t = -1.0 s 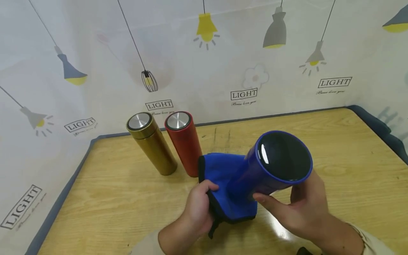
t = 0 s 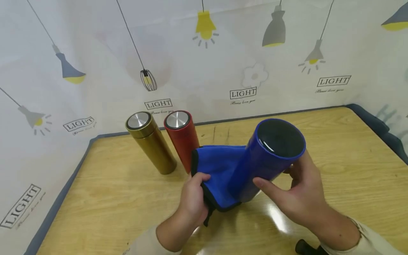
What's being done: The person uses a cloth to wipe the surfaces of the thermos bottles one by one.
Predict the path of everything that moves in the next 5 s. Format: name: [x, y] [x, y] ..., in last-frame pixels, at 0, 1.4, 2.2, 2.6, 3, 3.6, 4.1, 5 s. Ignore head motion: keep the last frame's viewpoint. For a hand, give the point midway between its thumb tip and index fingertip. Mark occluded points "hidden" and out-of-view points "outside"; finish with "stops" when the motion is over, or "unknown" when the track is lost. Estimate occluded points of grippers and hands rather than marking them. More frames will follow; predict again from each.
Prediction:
blue thermos bottle: [261, 163] [251, 156] [265, 140] stops
red thermos bottle: [184, 142] [184, 142] [184, 142] [184, 142] [184, 142] [184, 142] [184, 142] [195, 152]
blue cloth with black trim: [219, 174] [212, 165] [214, 166] [214, 166] [213, 166] [169, 194] [159, 195] [145, 184]
left hand: [210, 166] [202, 162] [204, 163] [202, 162] [201, 162] [157, 185] [144, 188] [131, 179]
right hand: [260, 156] [249, 148] [263, 132] [263, 132] [267, 127] [221, 149] [194, 138] [198, 146]

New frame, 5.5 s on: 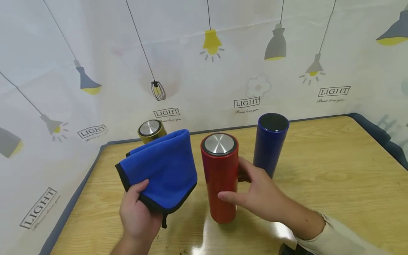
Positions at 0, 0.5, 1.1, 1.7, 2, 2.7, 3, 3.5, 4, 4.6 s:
red thermos bottle: [221, 179] [229, 187] [233, 185] [233, 184] [231, 185] [232, 183] [235, 180] [235, 179] [238, 176] [240, 175]
blue cloth with black trim: [161, 170] [188, 166] [195, 170] [198, 172] [199, 172] [200, 172] [201, 172] [202, 173] [205, 174] [209, 176]
left hand: [150, 167] [187, 162] [202, 171] [206, 176] unknown
right hand: [220, 173] [225, 184] [229, 183] [230, 185] [228, 186] [229, 186] [231, 186] [232, 185] [233, 181] [235, 180]

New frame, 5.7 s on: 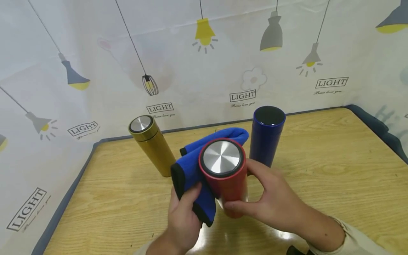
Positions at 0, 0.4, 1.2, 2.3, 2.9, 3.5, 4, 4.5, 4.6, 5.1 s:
red thermos bottle: [227, 180] [230, 177] [238, 172] [232, 176] [232, 177] stops
blue cloth with black trim: [192, 170] [196, 173] [205, 177] [199, 175] stops
left hand: [204, 169] [207, 168] [217, 168] [209, 165] stops
right hand: [226, 182] [227, 181] [234, 177] [229, 179] [227, 179] [227, 180] stops

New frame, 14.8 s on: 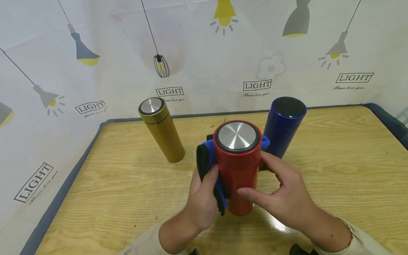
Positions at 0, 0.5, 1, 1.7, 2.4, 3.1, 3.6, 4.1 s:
red thermos bottle: [238, 169] [239, 169] [239, 167] [242, 161] [251, 157] [234, 167] [234, 168] [227, 169]
blue cloth with black trim: [209, 161] [209, 161] [207, 161] [209, 161] [220, 167] [226, 196] [226, 195] [185, 148]
left hand: [223, 154] [222, 155] [221, 153] [216, 154] [229, 156] [228, 160] [223, 157] [182, 141]
right hand: [241, 169] [241, 170] [240, 170] [243, 166] [255, 163] [243, 167] [238, 170] [233, 172]

